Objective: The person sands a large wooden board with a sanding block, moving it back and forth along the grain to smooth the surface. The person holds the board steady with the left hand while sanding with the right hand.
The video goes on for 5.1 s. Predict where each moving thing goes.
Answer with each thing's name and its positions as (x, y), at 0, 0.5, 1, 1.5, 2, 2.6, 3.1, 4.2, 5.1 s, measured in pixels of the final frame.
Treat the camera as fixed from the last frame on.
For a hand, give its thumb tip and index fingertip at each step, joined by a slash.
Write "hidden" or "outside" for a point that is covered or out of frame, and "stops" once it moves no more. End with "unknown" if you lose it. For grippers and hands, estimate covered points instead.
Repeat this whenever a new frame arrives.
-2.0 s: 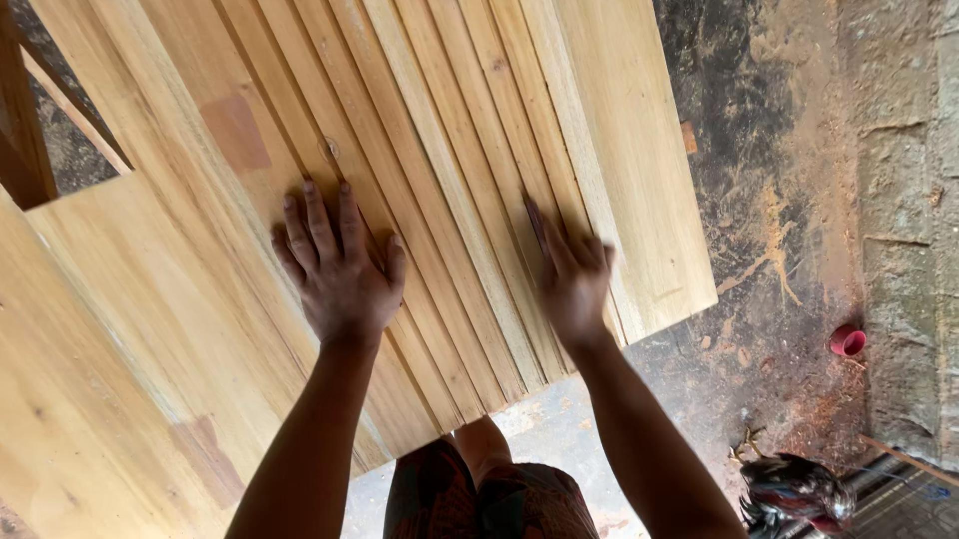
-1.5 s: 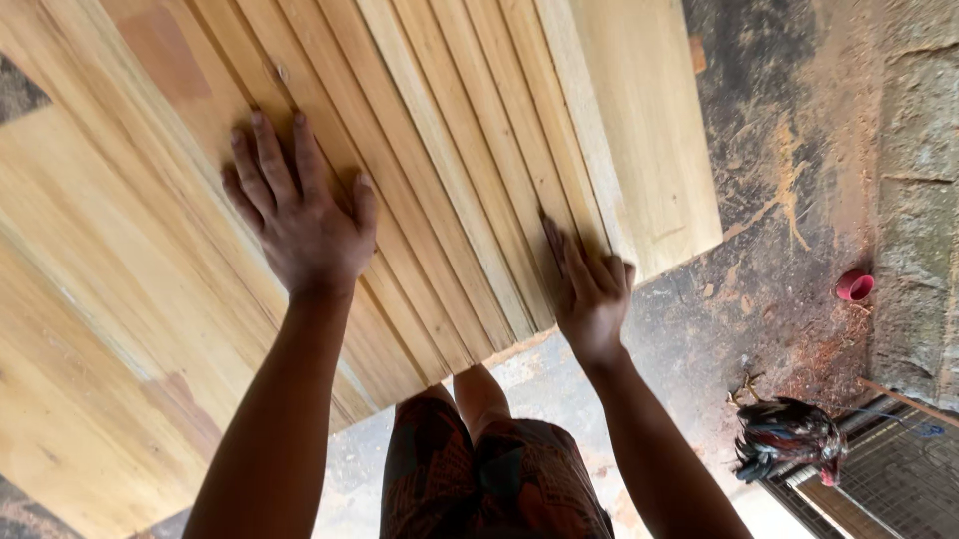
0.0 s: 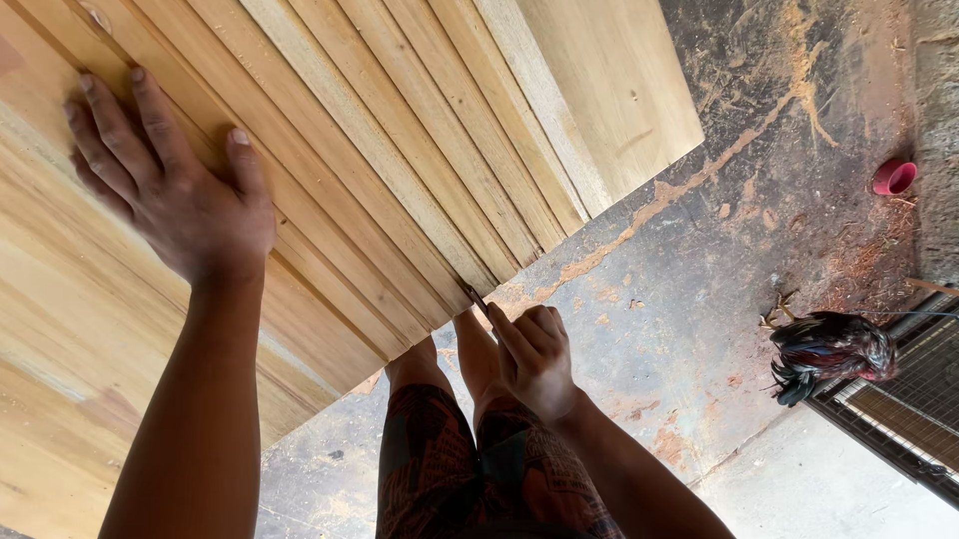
narrow reddish-brown sanding stick: (482, 307) (469, 296) (423, 232) (381, 187) (445, 276) (417, 230) (438, 255) (498, 322) (496, 243)
left hand: (231, 128)/(137, 71) (236, 122)/(140, 65) (233, 123)/(140, 67) (232, 128)/(139, 72) (230, 130)/(134, 65) (224, 121)/(122, 62) (222, 121)/(126, 66) (224, 127)/(128, 70) (353, 176)/(267, 123)
right hand: (504, 330)/(493, 309) (481, 305)/(477, 282) (453, 254)/(430, 231) (406, 219)/(382, 187) (462, 302)/(442, 278) (445, 261)/(426, 240) (460, 270)/(437, 247) (514, 337)/(497, 319) (509, 262)/(502, 246)

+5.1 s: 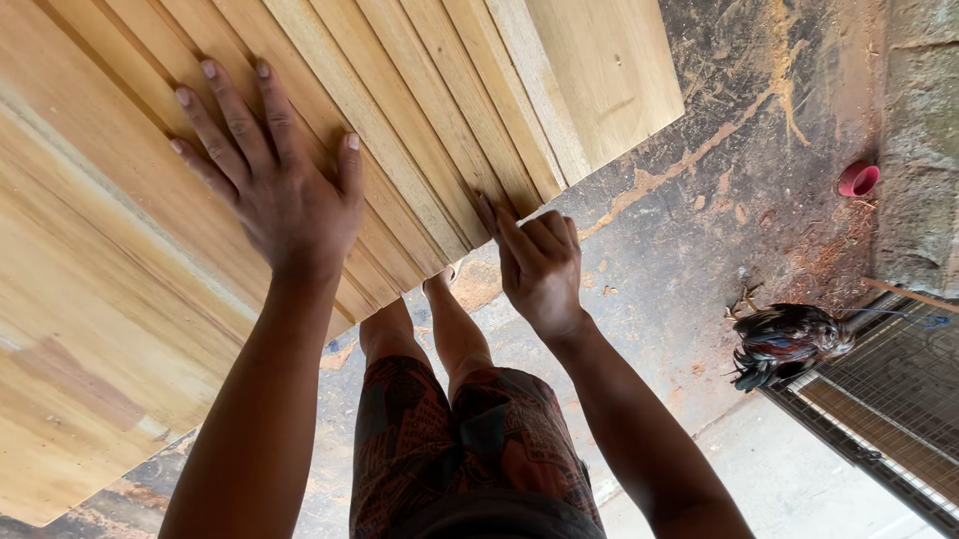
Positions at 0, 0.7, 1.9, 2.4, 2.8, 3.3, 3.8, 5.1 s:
narrow reddish-brown sanding stick: (490, 217) (473, 200) (423, 259) (413, 235) (427, 257) (372, 196) (305, 109) (456, 284)
left hand: (348, 137)/(261, 75) (351, 130)/(267, 66) (297, 235)/(242, 210) (418, 236)/(408, 237) (440, 258)/(426, 258) (389, 197)/(368, 184) (324, 122)/(296, 96) (459, 277)/(454, 272)
right hand: (502, 235)/(496, 219) (489, 213)/(480, 190) (394, 81)/outside (386, 67)/outside (388, 59)/outside (386, 56)/outside (374, 59)/outside (371, 64)/outside

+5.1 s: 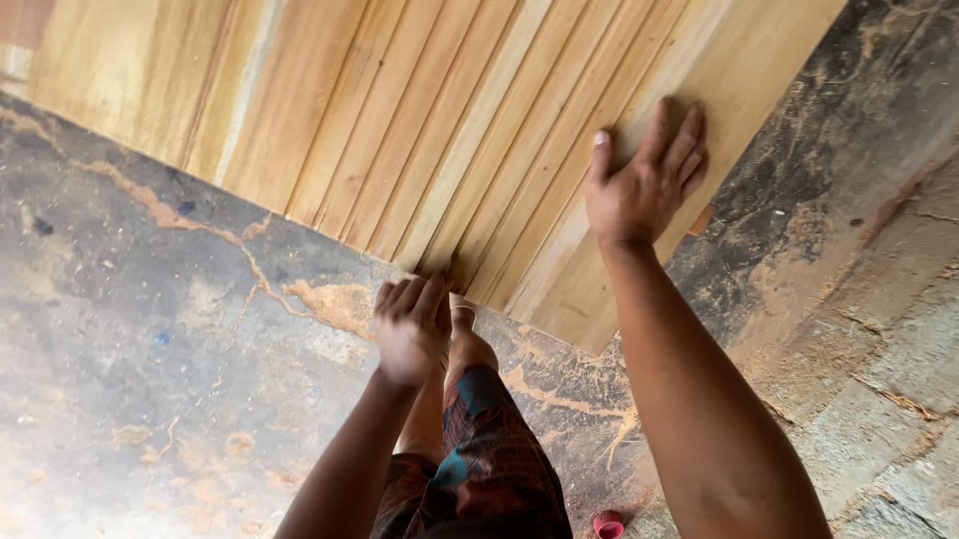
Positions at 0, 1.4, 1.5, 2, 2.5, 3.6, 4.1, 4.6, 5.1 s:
narrow reddish-brown sanding stick: (445, 284) (548, 96) (517, 150) (541, 103) (581, 36) hidden hidden hidden (470, 291)
left hand: (445, 282)/(448, 275) (529, 120)/(542, 93) (502, 170)/(513, 153) (522, 125)/(530, 99) (555, 61)/(567, 45) (570, 43)/outside (568, 58)/(579, 10) (423, 318)/(422, 330) (461, 288)/(461, 296)

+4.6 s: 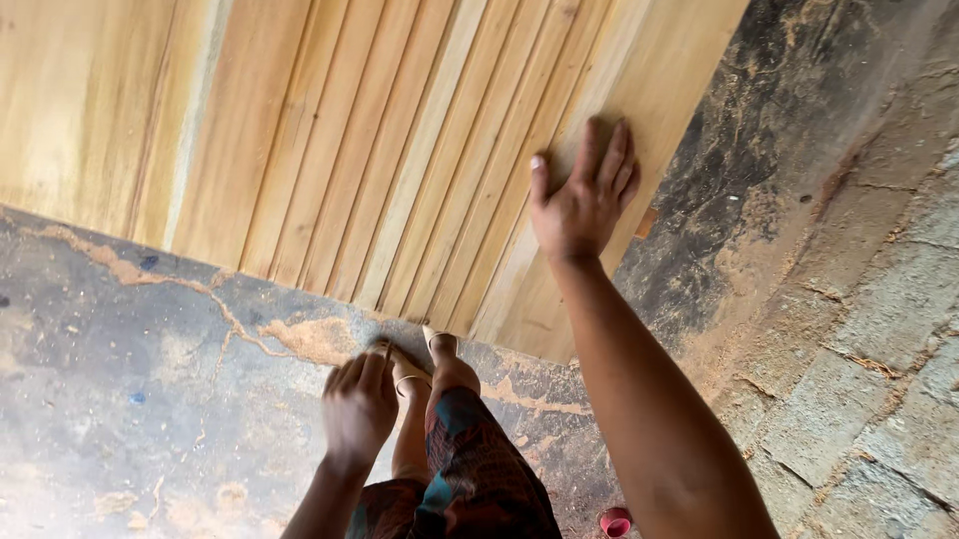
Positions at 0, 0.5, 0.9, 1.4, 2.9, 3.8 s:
narrow reddish-brown sanding stick: hidden (429, 324) (451, 257) (469, 212) hidden hidden
left hand: (387, 355)/(388, 367) (421, 322)/(422, 330) (435, 269)/(446, 280) (458, 223)/(462, 228) (492, 143)/(497, 137) (530, 33)/(537, 19)

